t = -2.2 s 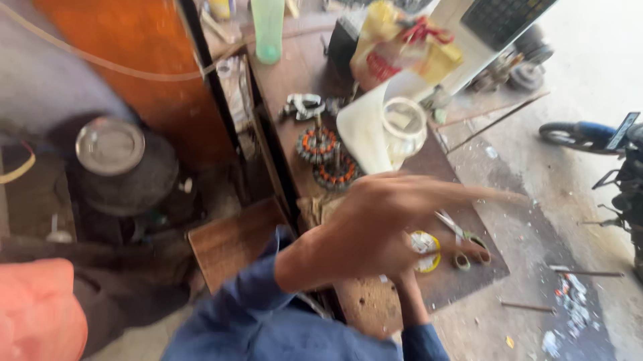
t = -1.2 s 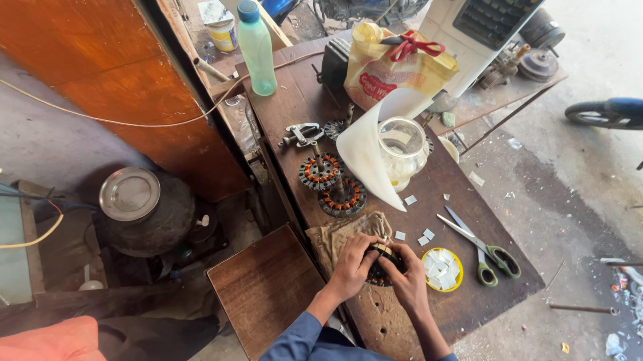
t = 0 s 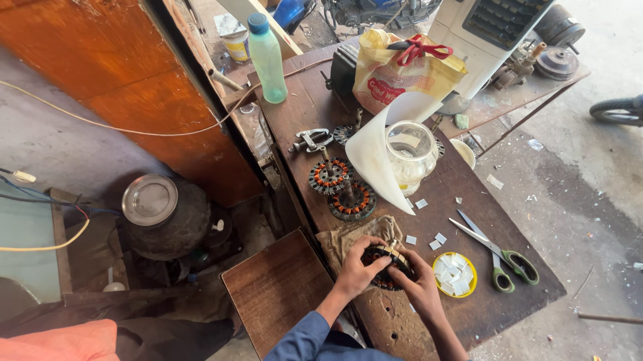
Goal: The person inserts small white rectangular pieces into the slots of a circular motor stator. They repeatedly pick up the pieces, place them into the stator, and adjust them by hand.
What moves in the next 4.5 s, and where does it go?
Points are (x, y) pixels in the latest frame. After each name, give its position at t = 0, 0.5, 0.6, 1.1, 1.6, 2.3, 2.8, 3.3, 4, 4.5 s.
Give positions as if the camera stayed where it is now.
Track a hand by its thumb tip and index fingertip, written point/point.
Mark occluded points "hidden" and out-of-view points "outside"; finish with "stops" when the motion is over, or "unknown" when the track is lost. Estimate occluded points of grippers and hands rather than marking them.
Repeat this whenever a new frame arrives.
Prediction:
left hand: (386, 261)/(383, 249) (389, 271)/(385, 251) (385, 271)/(386, 253) (384, 271)/(377, 249) (384, 277)/(376, 249) (381, 292)/(378, 256) (383, 292)/(380, 255) (389, 293)/(386, 256) (388, 288)/(381, 257) (383, 275)/(384, 262)
right hand: (393, 270)/(393, 255) (392, 277)/(395, 262) (390, 279)/(393, 263) (384, 281)/(392, 267) (379, 279)/(381, 259) (385, 272)/(382, 265) (385, 271)/(385, 269) (390, 274)/(394, 271) (391, 292)/(396, 274) (396, 289)/(403, 277)

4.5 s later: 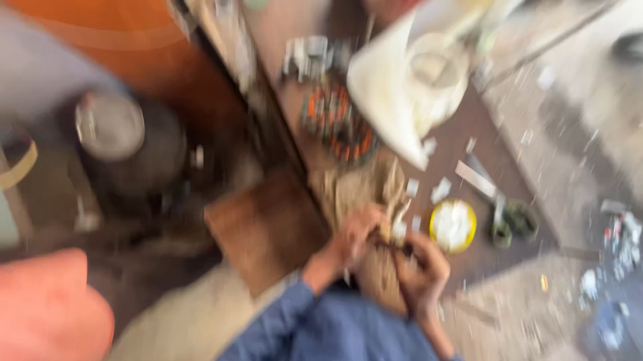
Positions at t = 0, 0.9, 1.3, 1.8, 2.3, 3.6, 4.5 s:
circular motor stator with shaft and copper windings: (392, 241) (397, 235) (397, 234) (401, 234) (404, 235) (391, 227) (379, 233)
left hand: (384, 241)/(387, 228) (396, 231)/(390, 220) (397, 234)/(394, 223) (402, 229)/(396, 219) (404, 233)/(399, 222) (391, 237)/(385, 210) (380, 246)/(375, 215)
right hand: (396, 253)/(405, 242) (400, 240)/(409, 227) (402, 241)/(404, 228) (409, 239)/(414, 228) (411, 240)/(415, 230) (397, 248)/(402, 226) (392, 236)/(392, 231)

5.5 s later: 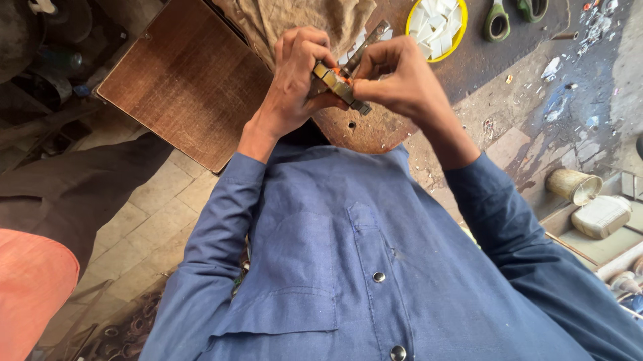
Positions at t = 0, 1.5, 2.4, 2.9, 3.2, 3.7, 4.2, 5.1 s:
circular motor stator with shaft and copper windings: (339, 86) (338, 85) (343, 67) (342, 71) (339, 67) (342, 66) (342, 66) (341, 88)
left hand: (351, 106)/(334, 58) (349, 93)/(329, 54) (355, 86)/(354, 37) (355, 79)/(362, 54) (362, 79)/(366, 49) (359, 77)/(364, 50) (360, 82)/(374, 48) (358, 93)/(349, 56)
right hand: (356, 87)/(362, 90) (347, 93)/(358, 73) (364, 77)/(381, 48) (367, 72)/(377, 52) (367, 71)/(377, 46) (370, 67)/(380, 44) (365, 69)/(384, 37) (363, 85)/(375, 59)

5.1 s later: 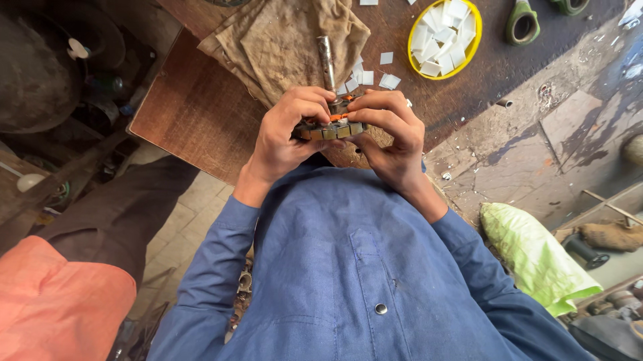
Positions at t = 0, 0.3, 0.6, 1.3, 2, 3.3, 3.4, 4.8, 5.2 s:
circular motor stator with shaft and copper windings: (332, 127) (333, 125) (335, 125) (342, 103) (333, 101) (330, 124) stops
small white rectangular insulation piece: (390, 81) (390, 81) (390, 81) (390, 81) (390, 81) (389, 92) (387, 91) (371, 126) (366, 132)
left hand: (342, 145)/(324, 116) (341, 139)/(329, 116) (343, 140)/(333, 117) (338, 115)/(340, 86) (296, 87)/(311, 58) (251, 177)/(254, 184) (251, 176)/(254, 183) (363, 130)/(364, 126) (360, 137)/(359, 130)
right hand: (347, 135)/(353, 115) (345, 134)/(350, 115) (345, 134)/(349, 116) (365, 108)/(385, 60) (382, 129)/(387, 110) (376, 120)/(390, 99) (371, 118)/(386, 97) (382, 134)/(376, 129) (376, 140)/(369, 128)

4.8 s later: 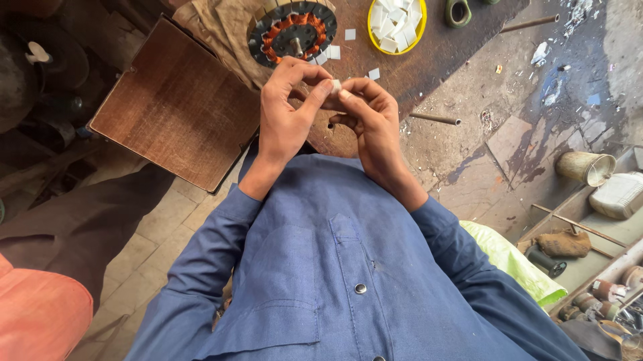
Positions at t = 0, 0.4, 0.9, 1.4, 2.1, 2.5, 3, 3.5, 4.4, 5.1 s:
circular motor stator with shaft and copper windings: (292, 32) (292, 32) (292, 32) (292, 32) (292, 32) (305, 54) (299, 49) (301, 48) (299, 49) (295, 51)
small white rectangular insulation piece: (336, 86) (330, 91) (334, 91) (331, 95) (351, 77) (352, 56) (348, 50) (341, 45) (317, 57) (323, 39)
left hand: (327, 82)/(328, 79) (324, 83)/(323, 79) (328, 88)/(328, 82) (326, 101)/(329, 88) (335, 74)/(337, 64) (316, 21)/(322, 6) (294, 27)/(306, 11) (328, 52)/(311, 21) (320, 58)/(304, 26) (315, 58)/(297, 27)
right hand: (346, 92)/(340, 89) (340, 98)/(333, 90) (337, 99)/(332, 93) (334, 102)/(329, 100) (357, 78)/(353, 75) (357, 58)/(352, 56) (352, 52)/(351, 53) (351, 44)/(349, 40) (328, 54)/(325, 51) (331, 46)/(329, 34)

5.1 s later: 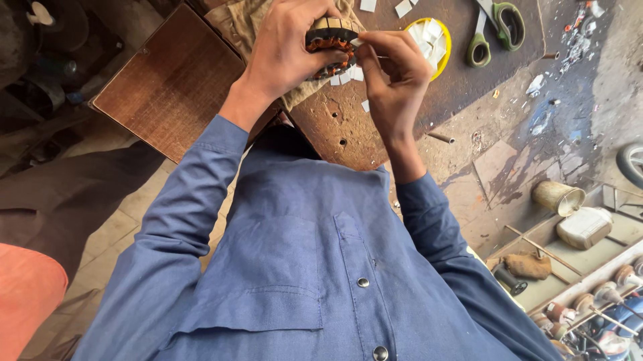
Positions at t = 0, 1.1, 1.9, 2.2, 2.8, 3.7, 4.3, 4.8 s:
circular motor stator with shaft and copper windings: (330, 48) (327, 48) (335, 49) (334, 50) (332, 50) (320, 49) (320, 51) (313, 49)
small white rectangular insulation piece: (356, 42) (347, 41) (351, 38) (352, 40) (348, 43) hidden hidden (327, 44)
left hand: (343, 59)/(334, 26) (342, 47)/(333, 32) (339, 44)/(329, 33) (339, 44)/(335, 35) (340, 50)/(330, 40) (327, 44)/(310, 16) (329, 45)/(314, 20) (316, 45)/(317, 26)
right hand: (362, 50)/(363, 38) (356, 43)/(358, 36) (356, 40)/(357, 36) (357, 45)/(360, 37) (354, 46)/(355, 38) (347, 50)/(342, 41) (346, 50)/(340, 42) (331, 51)/(334, 38)

